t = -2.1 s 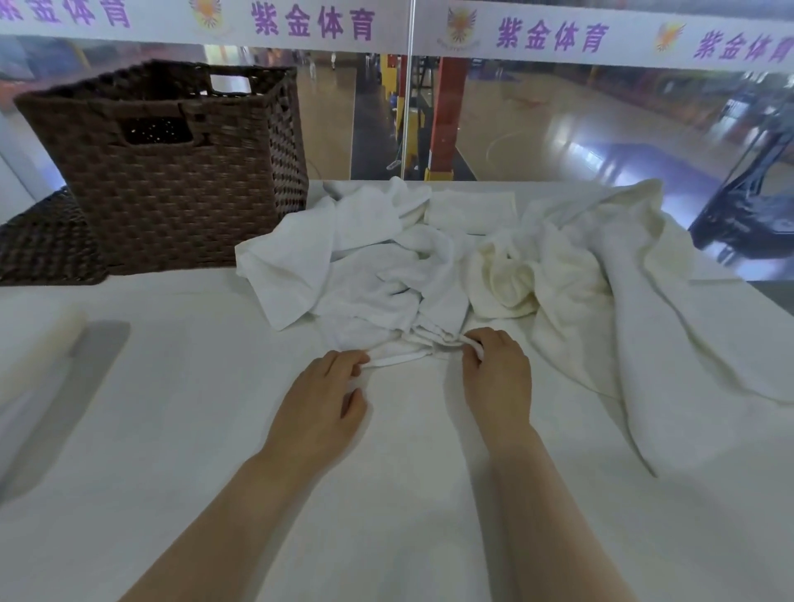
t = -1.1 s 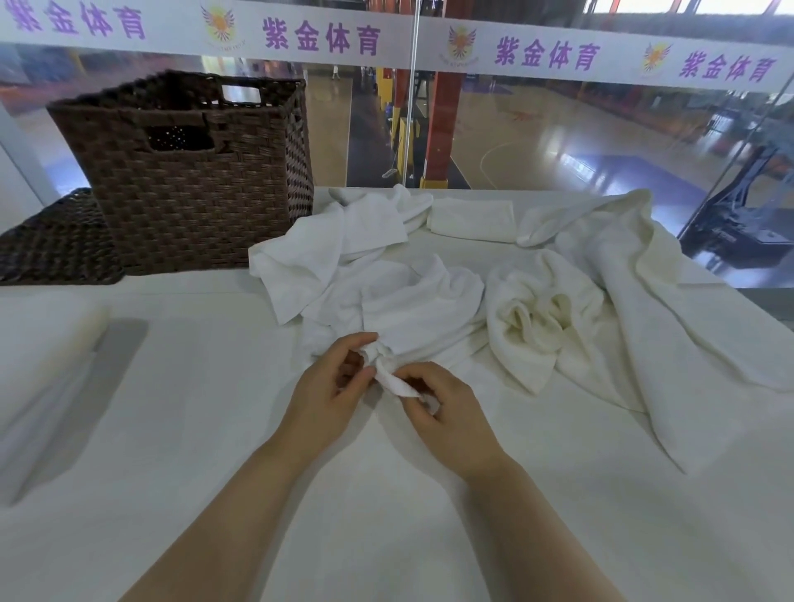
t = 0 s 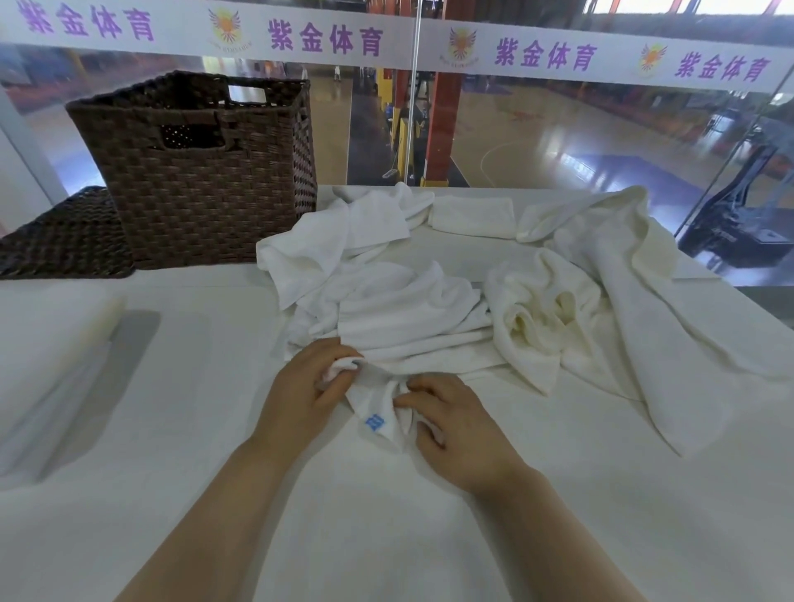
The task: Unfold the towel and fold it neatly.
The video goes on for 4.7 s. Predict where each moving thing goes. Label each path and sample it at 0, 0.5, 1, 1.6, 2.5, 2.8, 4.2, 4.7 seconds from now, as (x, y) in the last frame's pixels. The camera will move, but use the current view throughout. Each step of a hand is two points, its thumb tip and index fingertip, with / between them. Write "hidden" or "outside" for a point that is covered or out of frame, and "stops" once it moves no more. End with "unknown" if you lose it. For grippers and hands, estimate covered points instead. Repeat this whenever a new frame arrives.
white towel with blue mark: (407, 325) (410, 336) (413, 337) (411, 337) (411, 335) (404, 328) (237, 203) (79, 250)
left hand: (351, 366)/(362, 354) (364, 370)/(380, 367) (358, 381)/(371, 391) (377, 398)/(396, 388) (358, 394)/(375, 393) (340, 350)/(361, 347) outside unknown
right hand: (422, 427)/(397, 406) (396, 406)/(400, 405) (398, 409)/(389, 407) (391, 414)/(381, 403) (516, 369)/(512, 369) (496, 369)/(492, 376) outside outside

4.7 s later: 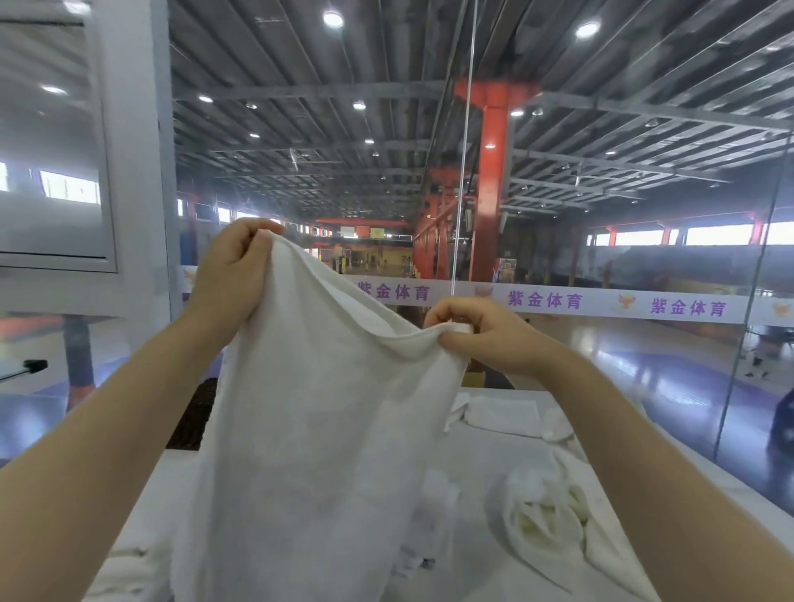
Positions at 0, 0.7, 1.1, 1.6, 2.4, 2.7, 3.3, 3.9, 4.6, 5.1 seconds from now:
white towel with blue mark: (316, 434) (315, 422) (347, 419) (391, 429) (415, 501) (414, 513) (406, 517) (405, 511) (404, 515) (407, 505)
left hand: (263, 233)/(284, 229) (247, 228)/(266, 226) (240, 227)/(262, 223) (248, 237)/(272, 239) (359, 477)/(351, 467) (357, 468)/(353, 476) (345, 448)/(340, 458) (353, 448)/(354, 456) (352, 455)/(353, 452) (358, 421)/(365, 423)
right hand: (439, 335)/(421, 333) (449, 327)/(440, 349) (458, 264)/(470, 273) (477, 241)/(466, 242) (455, 408)/(453, 415) (459, 411)/(456, 419) (463, 426)/(460, 433) (462, 433)/(461, 436) (467, 434)/(464, 438) (471, 432)/(469, 437)

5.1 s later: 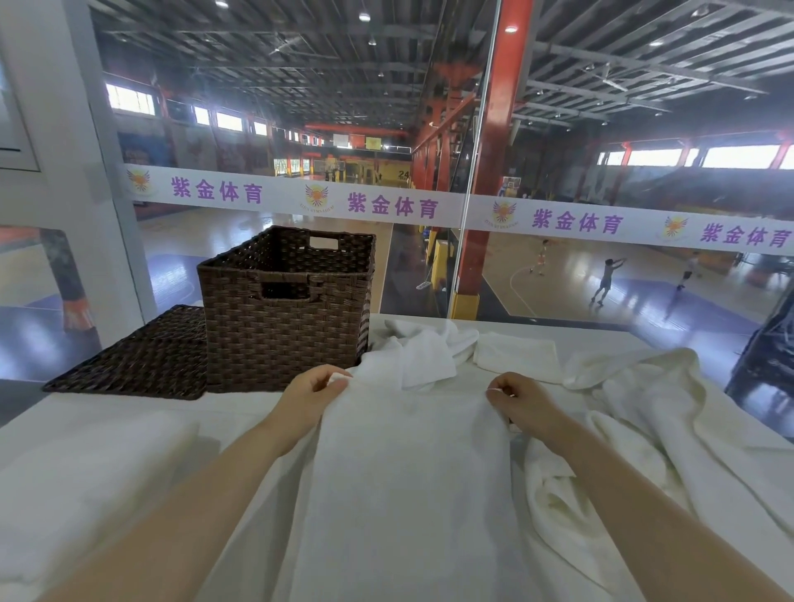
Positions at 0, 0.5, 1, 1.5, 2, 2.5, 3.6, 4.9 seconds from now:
white towel with blue mark: (409, 484) (405, 485) (405, 489) outside outside outside outside outside
left hand: (347, 379)/(356, 381) (345, 373)/(353, 380) (335, 324)/(340, 333) (280, 458)/(298, 461) outside outside outside outside
right hand: (492, 393)/(489, 399) (488, 390)/(490, 401) (499, 344)/(496, 347) (542, 486)/(534, 492) outside outside (501, 535)/(505, 532) (278, 507)/(277, 533)

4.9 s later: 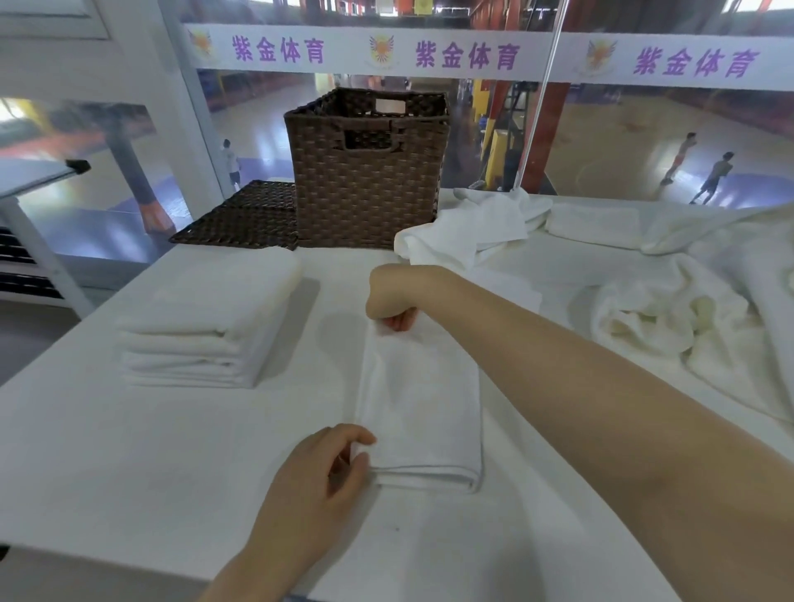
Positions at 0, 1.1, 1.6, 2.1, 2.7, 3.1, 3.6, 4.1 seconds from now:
white towel with blue mark: (422, 397) (419, 398) (412, 393) (403, 337) (331, 187) (196, 227) (218, 278) (220, 268)
left hand: (366, 462)/(374, 448) (407, 380)/(390, 343) (391, 308)/(370, 303) (374, 254)/(375, 248) (271, 136)/(249, 103) (127, 276)/(139, 235) (96, 344)/(151, 298) (137, 276)/(188, 246)
right hand: (384, 308)/(386, 324) (433, 323)/(457, 332) (426, 332)/(431, 292) (426, 247)/(423, 233) (346, 122)/(324, 85) (237, 279)/(197, 246) (258, 325)/(207, 292) (336, 322)/(320, 273)

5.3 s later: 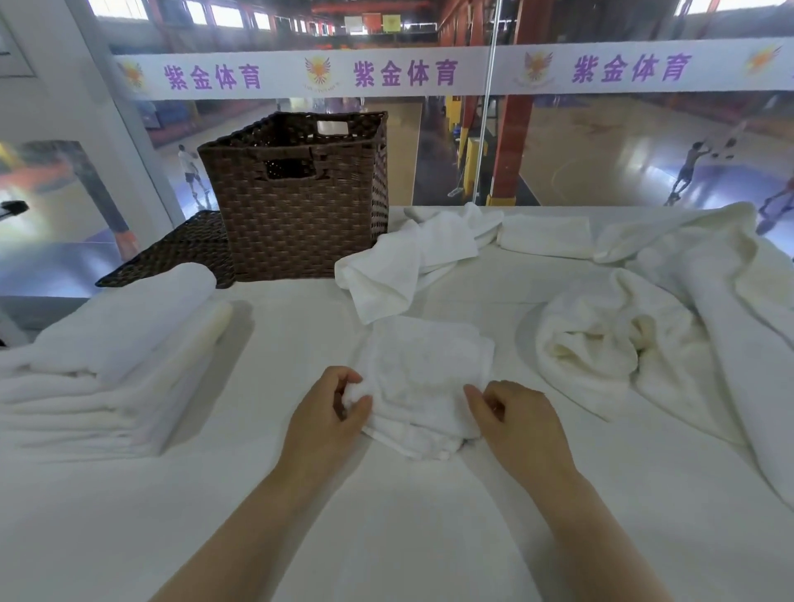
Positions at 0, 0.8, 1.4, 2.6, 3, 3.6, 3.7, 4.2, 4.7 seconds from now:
small folded white towel: (419, 385) (416, 414) (445, 444) (453, 426) (402, 355) (329, 309) (310, 283) (173, 192) (183, 303)
left hand: (367, 401)/(361, 388) (364, 407)/(359, 382) (378, 422)/(375, 388) (393, 420)/(398, 383) (316, 351)/(340, 325) (207, 311)/(225, 295) (184, 273)/(206, 260) outside/(0, 186) (4, 376)/(32, 323)
right hand: (470, 389)/(498, 425) (417, 339)/(410, 333) (431, 380)/(425, 362) (485, 410)/(461, 384) (429, 365)/(408, 326) (331, 308)/(313, 297) (305, 280)/(291, 275) (164, 197)/(104, 157) (160, 330)/(106, 299)

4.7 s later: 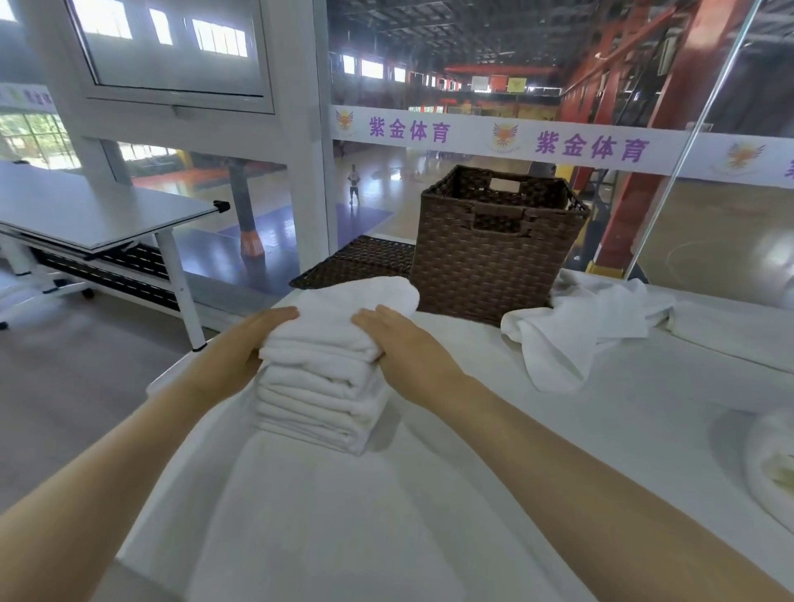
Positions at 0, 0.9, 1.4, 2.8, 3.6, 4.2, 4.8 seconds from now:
small folded white towel: (341, 314) (337, 312) (301, 320) stops
crumpled white towel: (581, 323) (581, 323) (581, 323) (604, 322) (573, 329) (573, 328) (576, 337)
left hand: (262, 351)/(295, 316) (260, 316)/(321, 308) (469, 351)/(494, 335) (574, 360)/(576, 364) (482, 324)/(487, 312) (502, 330)/(499, 306) (474, 326)/(471, 313)
right hand: (392, 347)/(359, 310) (416, 378)/(393, 327) (555, 395)/(546, 348) (626, 346)/(624, 342) (595, 356)/(602, 329) (613, 351)/(626, 335) (666, 374)/(687, 352)

